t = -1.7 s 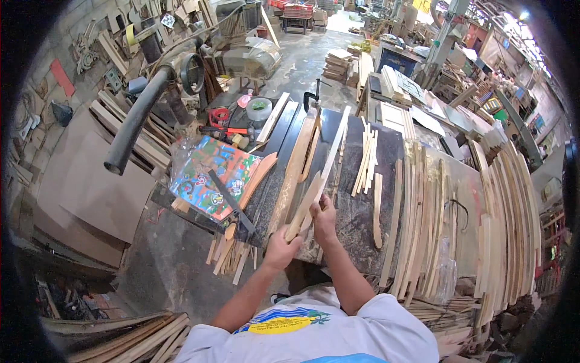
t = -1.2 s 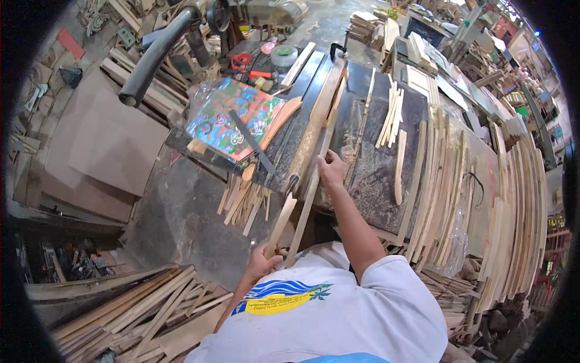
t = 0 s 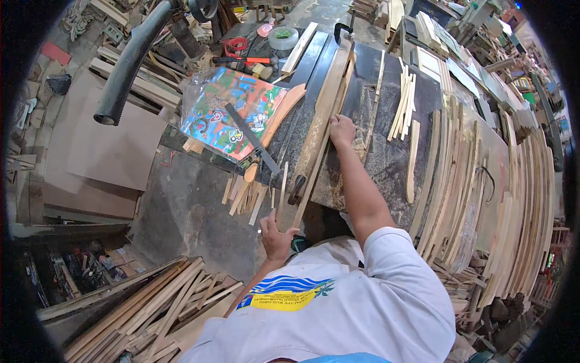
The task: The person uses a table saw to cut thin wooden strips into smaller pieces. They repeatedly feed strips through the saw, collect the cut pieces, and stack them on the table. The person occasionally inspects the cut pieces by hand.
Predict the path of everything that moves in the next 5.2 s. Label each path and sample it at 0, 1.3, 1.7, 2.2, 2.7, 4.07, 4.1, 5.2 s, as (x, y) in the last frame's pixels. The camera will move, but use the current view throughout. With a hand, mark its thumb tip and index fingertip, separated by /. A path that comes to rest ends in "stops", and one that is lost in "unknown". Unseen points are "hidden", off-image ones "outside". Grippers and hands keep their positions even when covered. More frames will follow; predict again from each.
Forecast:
notched wooden push stick: (282, 195) (291, 192) (291, 218) (299, 204) (303, 190) (314, 156) (315, 156) (326, 122)
curved wooden push stick: (412, 162) (412, 162) (412, 162) (412, 162) (412, 162) (411, 152) (409, 148) (354, 101)
thin pale wooden strip: (322, 154) (322, 137) (324, 139) (329, 121) (331, 114) (337, 96) (337, 97) (346, 69)
left hand: (296, 231)/(273, 210) (279, 223)/(278, 205) (280, 255)/(279, 229) (289, 240)/(288, 214) (295, 226)/(295, 200) (306, 185)/(307, 161) (307, 185)/(307, 161) (319, 148)/(318, 128)
right hand: (332, 118)/(334, 120) (322, 138)/(322, 141) (325, 134)/(325, 133) (328, 124)/(329, 124) (326, 131)/(326, 131) (404, 170)/(411, 170) (401, 169)/(407, 167) (361, 116)/(361, 112)

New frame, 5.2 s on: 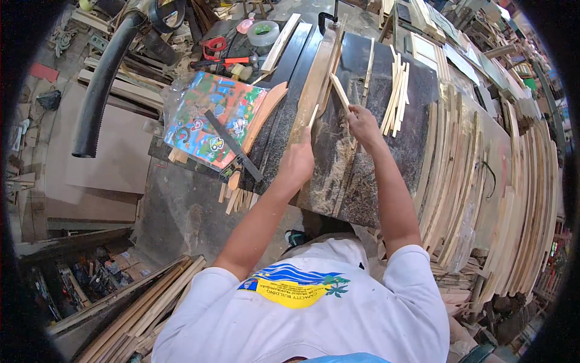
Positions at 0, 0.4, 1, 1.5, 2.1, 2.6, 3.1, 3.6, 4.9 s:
notched wooden push stick: (311, 123) (316, 102) (319, 61) (308, 79) (305, 112) (323, 137) (270, 219) (280, 229) (276, 175)
curved wooden push stick: (343, 97) (345, 79) (347, 66) (360, 79) (397, 115) stops
thin pale wooden strip: (332, 64) (334, 49) (341, 28) (352, 48) (353, 55) (348, 101) (312, 171) (303, 164) (308, 144)
left hand: (304, 152)/(303, 129) (310, 126)/(310, 109) (315, 88)/(310, 69) (301, 108)/(295, 87) (305, 146)/(300, 135) (327, 168)/(323, 167) (278, 253)/(279, 246) (277, 257)/(274, 248) (293, 207)/(267, 192)
right hand: (350, 113)/(351, 108) (352, 94)/(352, 90) (351, 82)/(352, 78) (367, 99)/(368, 97) (357, 98)/(364, 97) (333, 156)/(332, 160) (326, 137)/(324, 132) (307, 149)/(310, 143) (306, 157)/(308, 156)

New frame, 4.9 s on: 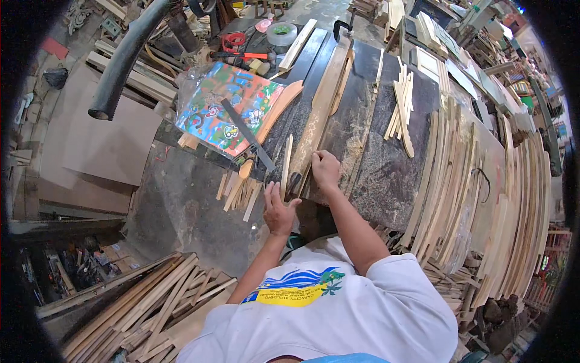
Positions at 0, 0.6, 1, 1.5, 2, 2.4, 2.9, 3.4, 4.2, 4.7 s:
notched wooden push stick: (286, 168) (293, 210) (296, 201) (303, 180) (307, 171) (312, 156) (321, 131) (328, 116) (338, 83) (361, 79)
curved wooden push stick: (403, 121) (403, 121) (403, 121) (403, 121) (368, 126) (353, 128) (355, 119) (365, 83) (370, 56) (414, 105)
thin pale wooden strip: (319, 141) (318, 142) (325, 120) (325, 113) (328, 109) (333, 99) (339, 81) (349, 66) (357, 41) hidden
left hand: (300, 201)/(276, 183) (279, 242)/(279, 219) (286, 238)/(287, 212) (294, 218)/(293, 189) (297, 206)/(296, 181) (301, 187)/(302, 164) (311, 162)/(311, 139) (318, 144)/(316, 124) (328, 104)/(327, 87) (347, 104)/(345, 87)
right hand: (316, 153)/(317, 153) (319, 141)/(319, 141) (320, 137)/(321, 136) (358, 120)/(363, 117) (378, 157)/(380, 147) (363, 157)/(363, 148) (366, 147)/(367, 140) (371, 105)/(371, 101) (372, 71)/(370, 70) (396, 127)/(401, 130)

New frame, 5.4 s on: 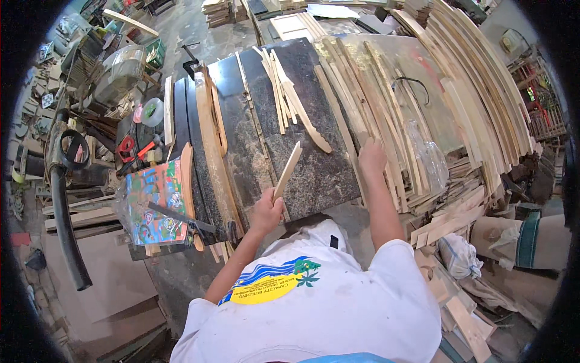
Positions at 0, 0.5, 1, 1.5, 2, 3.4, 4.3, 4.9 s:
long light wooden strip: (360, 127) (354, 148) (336, 163) (321, 203) (326, 194) (297, 192) (270, 222) (294, 216)
left hand: (280, 198)/(280, 194) (295, 191)/(288, 182) (326, 215)/(328, 206) (298, 249)/(320, 255) (307, 231)/(328, 234) (259, 247)/(283, 229) (248, 296)/(266, 279) (266, 307)/(263, 288)
right hand: (365, 147)/(369, 145) (350, 143)/(347, 144) (347, 113)/(340, 119) (339, 104)/(331, 111) (321, 120)/(306, 127) (283, 127)/(267, 131) (291, 115)/(288, 122) (337, 95)/(324, 102)

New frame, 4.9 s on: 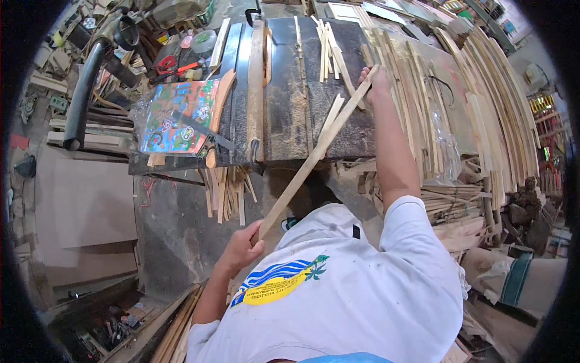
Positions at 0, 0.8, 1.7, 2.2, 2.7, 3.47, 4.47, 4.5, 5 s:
long light wooden strip: (319, 152) (343, 113) (349, 96) (356, 94) (355, 96) (354, 95) (363, 86) stops
thick tan wooden strip: (367, 56) (367, 56) (367, 56) (367, 56) (367, 56) (393, 81) (379, 78) (375, 80) (348, 109)
left hand: (262, 244)/(265, 222) (304, 194)/(303, 170) (356, 129)/(352, 126) (356, 130)/(353, 130) (361, 140)/(357, 135) (359, 140)/(357, 136) (369, 99)/(374, 110) (367, 102)/(369, 112) (326, 181)/(327, 171)
right hand: (380, 63)/(368, 66) (353, 96)/(348, 98) (361, 121)/(359, 120) (357, 115)/(358, 112) (357, 117)/(357, 113) (391, 87)/(382, 88) (370, 80)/(361, 81) (369, 82)/(360, 82) (373, 49)/(356, 52)

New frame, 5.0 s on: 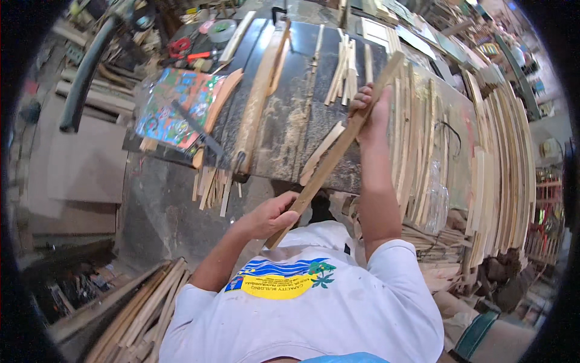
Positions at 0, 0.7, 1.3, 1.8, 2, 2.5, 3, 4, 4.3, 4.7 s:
thick tan wooden strip: (337, 152) (266, 144) (259, 152) (268, 147) (270, 138) (269, 137) (259, 153) (266, 121) stops
left hand: (296, 216)/(302, 204) (250, 212)/(253, 212) (245, 226)/(245, 214) (240, 209)/(254, 179) (225, 180)/(254, 154) (213, 179)/(249, 148) (244, 227)/(243, 208) (247, 202)/(251, 191) (251, 197)/(252, 183) (260, 170)/(258, 151)
right hand: (388, 87)/(369, 87) (268, 124)/(271, 123) (264, 121)/(271, 118) (278, 108)/(277, 105) (279, 101)/(274, 101) (278, 101)/(273, 101) (261, 140)/(265, 130) (268, 113)/(270, 111) (269, 107)/(270, 104) (267, 114)/(270, 112)

